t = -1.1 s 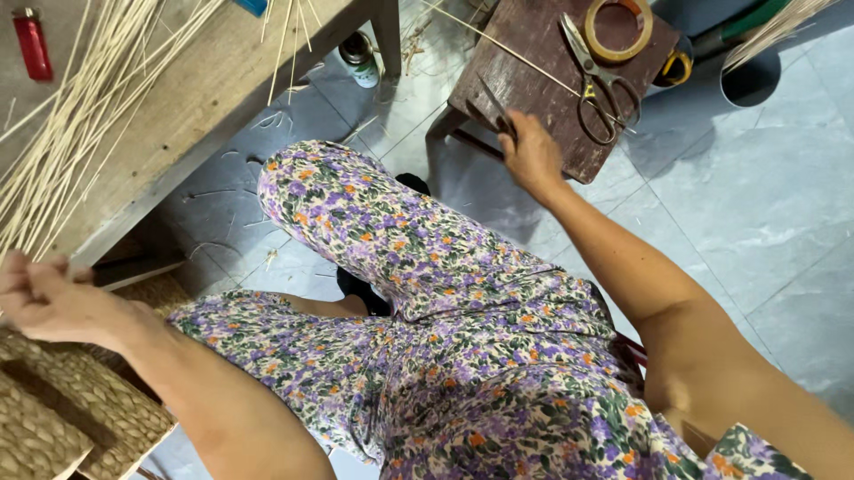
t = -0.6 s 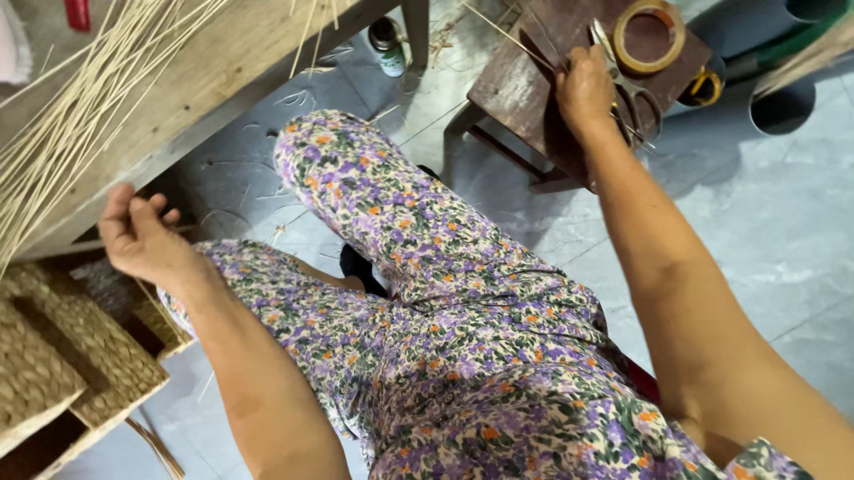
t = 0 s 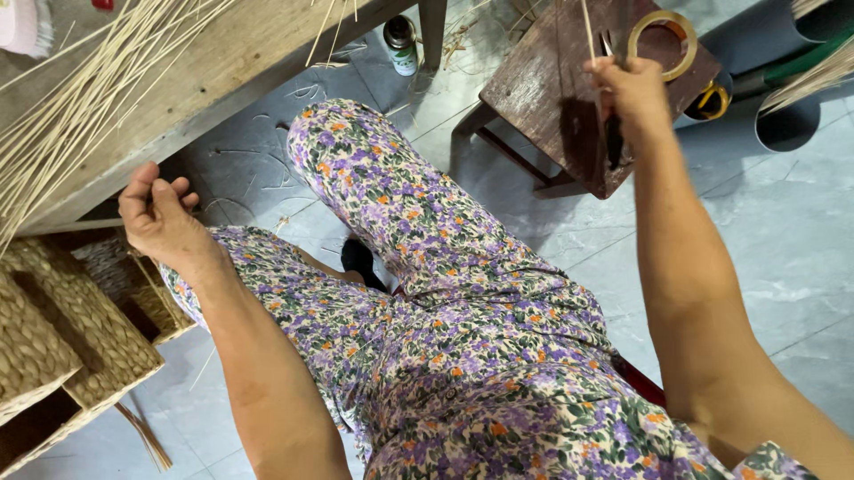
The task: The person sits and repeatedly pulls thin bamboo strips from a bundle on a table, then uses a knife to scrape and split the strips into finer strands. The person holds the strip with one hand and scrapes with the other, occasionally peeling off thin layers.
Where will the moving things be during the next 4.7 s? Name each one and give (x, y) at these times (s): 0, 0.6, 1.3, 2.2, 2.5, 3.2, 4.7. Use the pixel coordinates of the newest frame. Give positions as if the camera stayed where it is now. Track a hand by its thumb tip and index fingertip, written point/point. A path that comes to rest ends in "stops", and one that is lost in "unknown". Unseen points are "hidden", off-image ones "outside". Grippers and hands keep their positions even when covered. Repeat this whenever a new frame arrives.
black-handled knife: (612, 96) (460, 129) (601, 103) (547, 92) stops
thin bamboo strip: (591, 47) (407, 169) hidden hidden hidden hidden hidden
metal scissors: (626, 91) (626, 91) (626, 91) (631, 107) (636, 110) (436, 128) (302, 69)
left hand: (158, 185)/(151, 172) (382, 223)/(384, 202) (54, 93)/(39, 73) (167, 191)/(151, 172) (145, 209)/(130, 194) (175, 199)/(160, 185) (246, 167)/(247, 147)
right hand: (597, 63)/(593, 60) (425, 143)/(425, 145) (586, 115)/(597, 88) (645, 147)/(649, 109) (642, 139)/(655, 96) (431, 149)/(451, 69) (304, 131)/(329, 99)

